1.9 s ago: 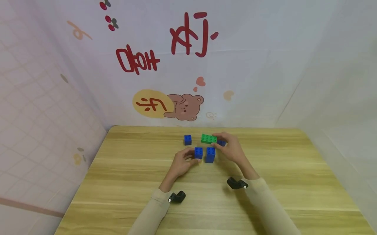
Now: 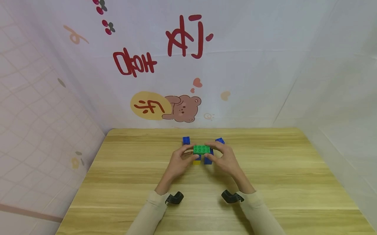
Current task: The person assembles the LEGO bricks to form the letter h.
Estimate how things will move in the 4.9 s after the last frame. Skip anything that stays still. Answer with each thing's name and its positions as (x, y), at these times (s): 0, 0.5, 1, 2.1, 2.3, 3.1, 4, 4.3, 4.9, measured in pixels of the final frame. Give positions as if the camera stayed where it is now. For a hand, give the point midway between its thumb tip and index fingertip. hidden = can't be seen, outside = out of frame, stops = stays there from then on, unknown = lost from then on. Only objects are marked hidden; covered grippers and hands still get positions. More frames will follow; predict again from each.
right hand: (205, 151) (206, 151) (205, 151) (206, 151) (205, 151) (205, 154) (206, 152) (209, 150) (216, 144)

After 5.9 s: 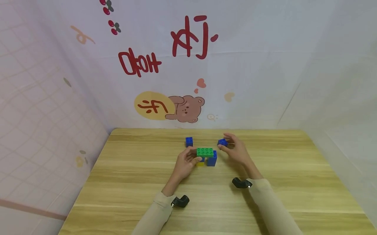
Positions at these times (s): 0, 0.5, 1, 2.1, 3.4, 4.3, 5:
blue square LEGO brick: (223, 143) (223, 143) (223, 143) (225, 147) (222, 144) (211, 144) (203, 145)
right hand: (222, 141) (221, 143) (220, 143) (223, 147) (220, 143) (209, 143) (199, 146)

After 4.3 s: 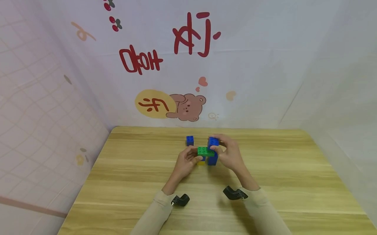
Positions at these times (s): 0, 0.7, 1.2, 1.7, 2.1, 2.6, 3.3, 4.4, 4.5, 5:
blue square LEGO brick: (213, 143) (205, 144) (203, 145) (203, 145) (202, 145) (203, 146) stops
left hand: (202, 154) (202, 154) (202, 154) (202, 153) (202, 154) (202, 154) (202, 154) (202, 154) (201, 153) (193, 146)
right hand: (210, 142) (201, 145) (200, 145) (199, 145) (198, 146) (198, 147) (201, 148) (203, 152) stops

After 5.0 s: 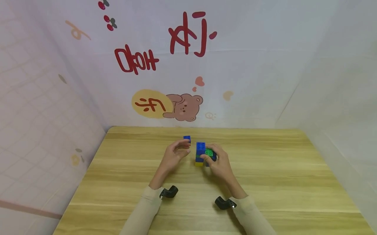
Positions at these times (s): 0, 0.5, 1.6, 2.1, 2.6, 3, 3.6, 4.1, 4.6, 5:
blue square LEGO brick: (187, 139) (187, 139) (187, 141) (186, 142) (188, 142) (189, 142) (189, 142) (189, 139) (193, 136) (198, 138)
left hand: (189, 147) (183, 141) (188, 141) (187, 141) (189, 142) (190, 142) (190, 142) (190, 139) (194, 137) (199, 138)

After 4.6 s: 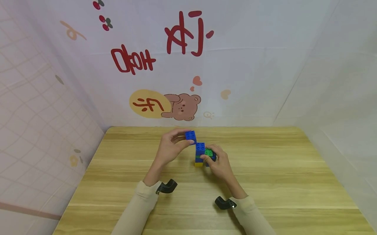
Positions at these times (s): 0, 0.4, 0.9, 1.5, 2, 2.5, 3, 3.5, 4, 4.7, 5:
blue square LEGO brick: (191, 136) (196, 138) (201, 142) stops
left hand: (192, 137) (197, 138) (202, 141) (202, 142) (201, 143) (203, 143) (202, 144) (200, 146) (199, 152) stops
right hand: (202, 153) (201, 153) (201, 154) (201, 153) (201, 153) (201, 153) (201, 153) (201, 153) (206, 153) (210, 156) (210, 156)

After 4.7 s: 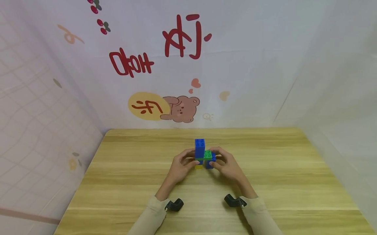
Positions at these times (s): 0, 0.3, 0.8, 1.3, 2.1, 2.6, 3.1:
blue square LEGO brick: (200, 154) (200, 154) (198, 152) (198, 150) (197, 147) stops
blue square LEGO brick: (200, 144) (199, 145) (198, 142) (198, 139) stops

